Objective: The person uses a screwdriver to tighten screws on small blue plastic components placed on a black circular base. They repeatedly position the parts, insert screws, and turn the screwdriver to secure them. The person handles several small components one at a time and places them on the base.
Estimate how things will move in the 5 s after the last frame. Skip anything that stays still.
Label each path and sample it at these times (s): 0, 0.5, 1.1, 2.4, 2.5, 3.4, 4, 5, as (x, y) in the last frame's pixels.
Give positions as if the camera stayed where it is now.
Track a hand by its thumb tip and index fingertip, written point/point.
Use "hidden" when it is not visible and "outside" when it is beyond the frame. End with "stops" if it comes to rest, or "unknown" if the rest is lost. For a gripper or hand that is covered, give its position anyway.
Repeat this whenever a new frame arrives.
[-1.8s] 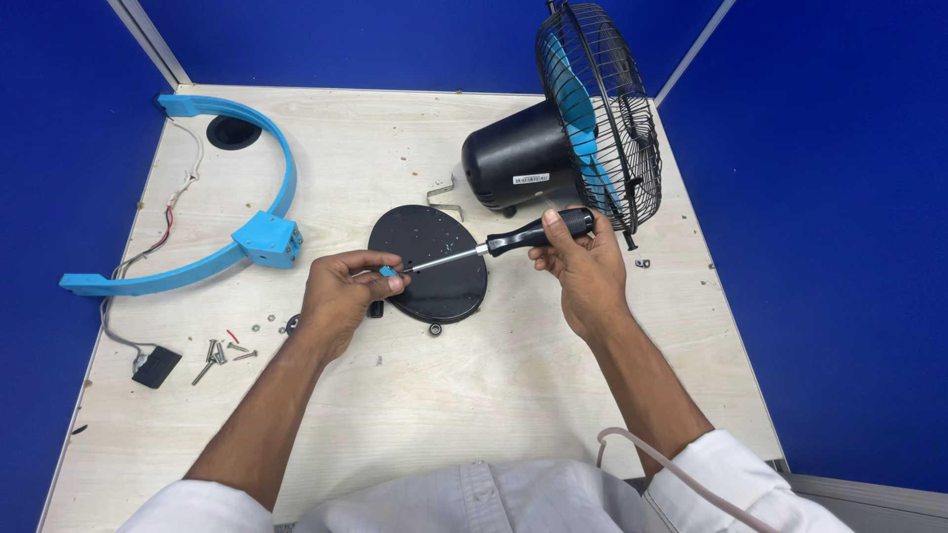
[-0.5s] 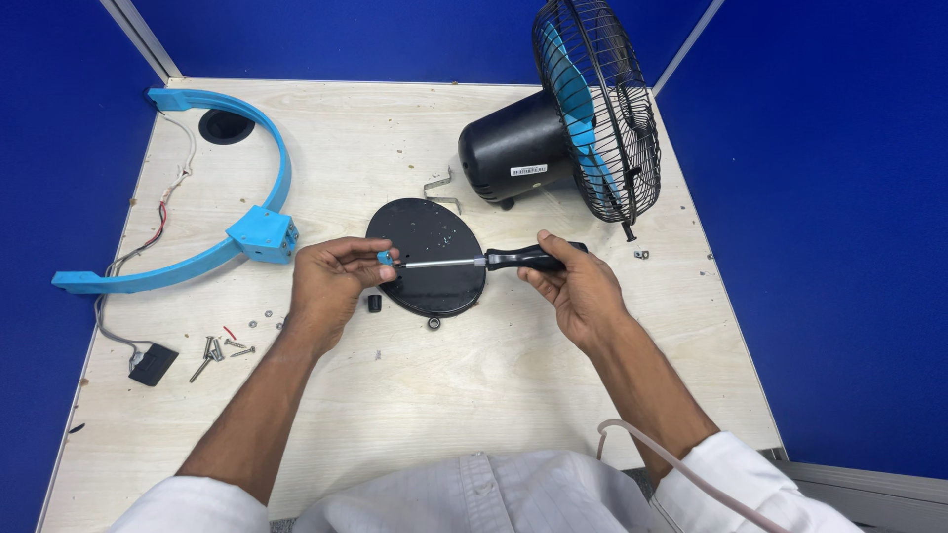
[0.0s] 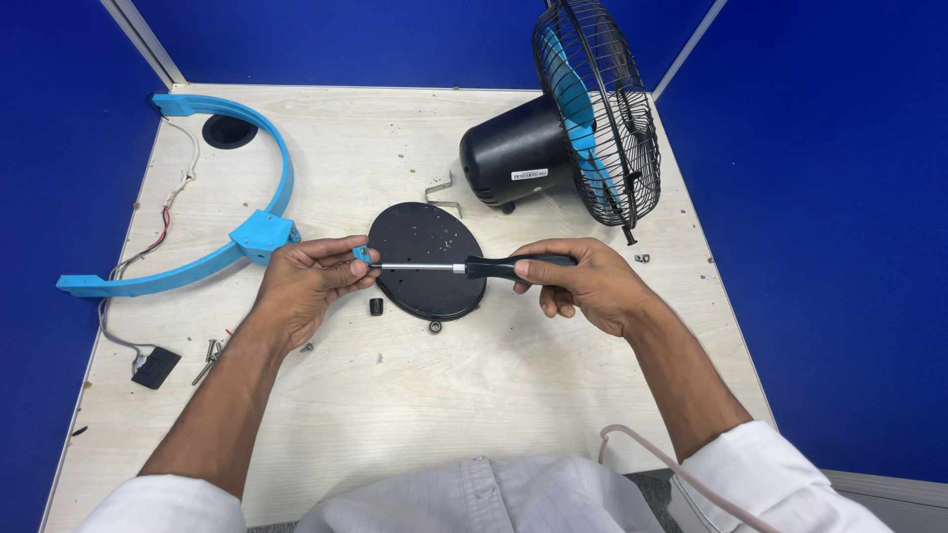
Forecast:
black-handled screwdriver: (474, 268) (484, 274) (484, 270) (498, 263) (493, 266) (494, 267) (496, 255) (488, 260)
small blue and black plastic component: (363, 256) (375, 260) (380, 262) (390, 260) (383, 258) (386, 263) (391, 258) (383, 255)
left hand: (363, 265)/(368, 242) (378, 269)/(378, 246) (383, 269)/(385, 248) (389, 269)/(392, 250) (385, 266)/(388, 246) (389, 271)/(391, 252) (390, 267)/(390, 252) (383, 266)/(382, 249)
right hand: (522, 268)/(514, 266) (531, 252)/(538, 283) (549, 225)/(532, 232) (558, 233)/(557, 239) (584, 224)/(553, 251) (549, 243)/(547, 243) (552, 235)/(547, 244) (533, 286)/(535, 262)

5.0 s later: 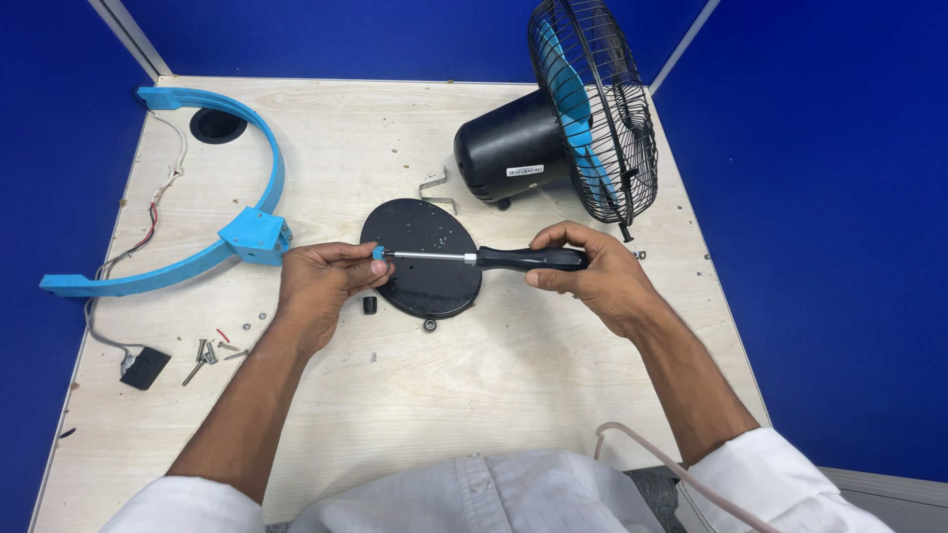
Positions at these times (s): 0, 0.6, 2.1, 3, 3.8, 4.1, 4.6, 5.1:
right hand: (531, 284)/(533, 260) (532, 265)/(530, 268) (574, 222)/(533, 257) (547, 238)/(521, 275) (522, 282)/(529, 260) (576, 222)/(539, 255) (557, 231)/(533, 259) (532, 260)/(530, 248)

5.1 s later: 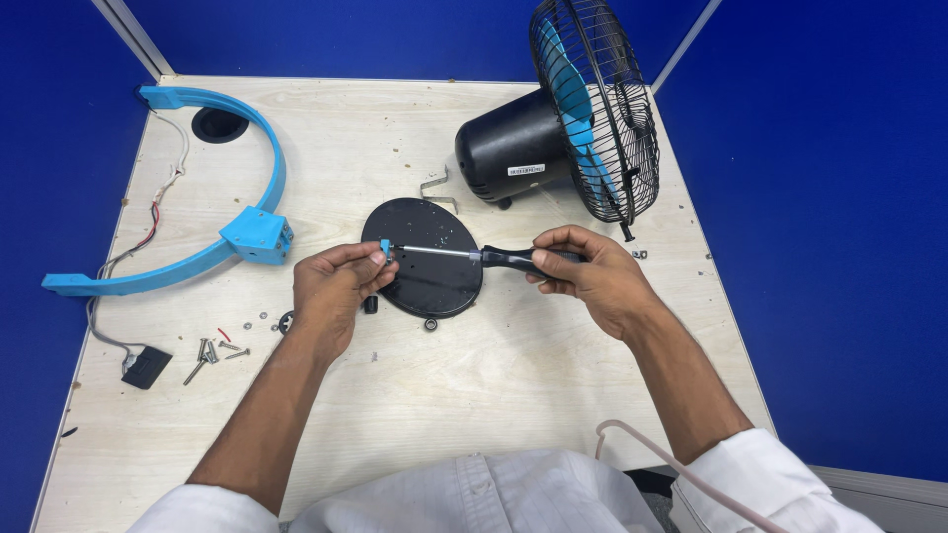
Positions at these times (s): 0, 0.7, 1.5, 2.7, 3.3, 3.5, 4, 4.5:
black-handled screwdriver: (490, 256) (484, 261) (484, 262) (488, 268) (493, 267) (495, 275) (530, 252) (525, 256)
small blue and black plastic component: (387, 247) (381, 237) (382, 237) (388, 243) (395, 247) (398, 250) (393, 255) (402, 267)
left hand: (380, 256)/(384, 248) (370, 248)/(373, 248) (371, 247)/(373, 247) (379, 251)/(380, 252) (388, 257)/(387, 258) (386, 255)/(387, 258) (382, 252)/(403, 244) (410, 286)/(405, 266)
right hand: (536, 260)/(534, 249) (531, 276)/(539, 263) (531, 276)/(540, 267) (532, 295)/(532, 274) (568, 238)/(544, 256) (535, 277)/(536, 278) (579, 246)/(577, 256) (571, 250)/(573, 265)

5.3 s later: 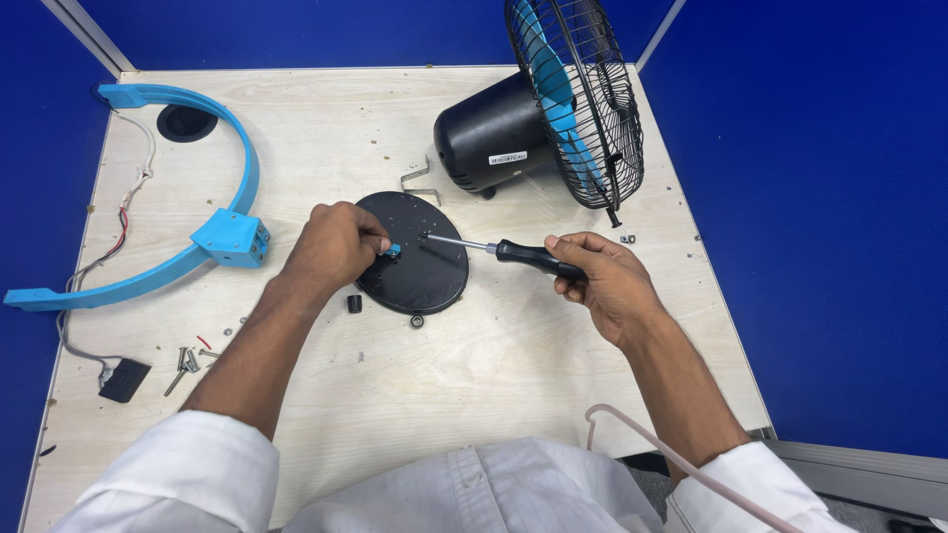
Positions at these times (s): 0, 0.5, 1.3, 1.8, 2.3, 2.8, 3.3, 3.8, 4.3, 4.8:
black-handled screwdriver: (505, 250) (504, 251) (490, 248) (447, 227) (474, 242) (471, 225) (457, 220) (448, 219) (428, 219) (386, 198)
left hand: (385, 249)/(382, 248) (380, 234)/(379, 228) (407, 271)/(391, 242) (408, 280)/(373, 252) (404, 275)/(384, 257) (411, 276)/(388, 262) (407, 278)/(388, 257) stops
right hand: (549, 241)/(553, 255) (548, 242)/(552, 255) (523, 246)/(533, 244) (484, 236)/(491, 225) (514, 245)/(530, 224) (505, 213)/(524, 186) (488, 206)/(504, 175) (471, 203)/(486, 174) (436, 220)/(442, 173) (362, 192)/(379, 131)

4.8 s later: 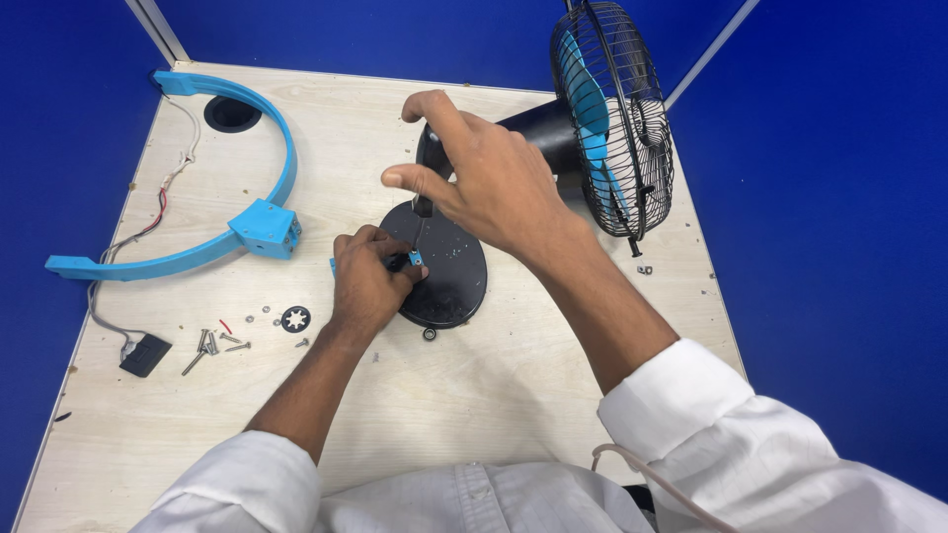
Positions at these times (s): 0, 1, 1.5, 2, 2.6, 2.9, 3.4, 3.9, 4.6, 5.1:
right hand: (404, 187)/(426, 131) (371, 145)/(371, 74) (392, 165)/(418, 118) (387, 165)/(409, 111) (393, 166)/(391, 104) (391, 154)/(411, 98) (395, 163)/(410, 87) (395, 166)/(393, 90) (380, 161)/(407, 111) (377, 149)/(385, 113)

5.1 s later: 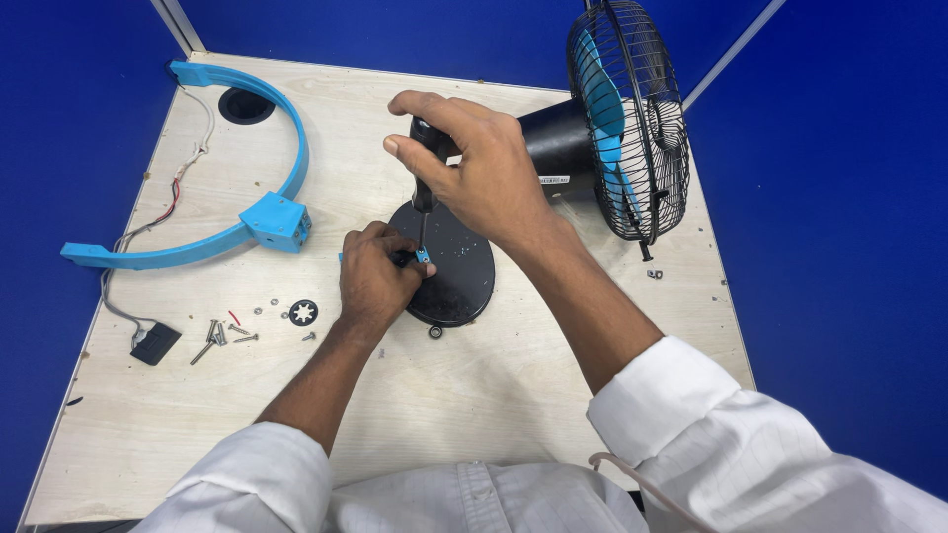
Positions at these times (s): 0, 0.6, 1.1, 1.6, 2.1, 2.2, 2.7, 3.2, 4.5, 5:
black-handled screwdriver: (424, 190) (424, 188) (435, 185) (440, 186) (469, 177) (474, 177) (469, 182) (452, 191) (419, 199) (418, 199)
right hand: (389, 144)/(398, 107) (397, 169)/(402, 111) (417, 164)/(415, 96) (432, 160)/(436, 94) (478, 150)/(482, 88) (481, 152)/(485, 92) (472, 162)/(479, 98) (453, 172)/(454, 106) (421, 191)/(373, 154) (392, 178)/(369, 140)

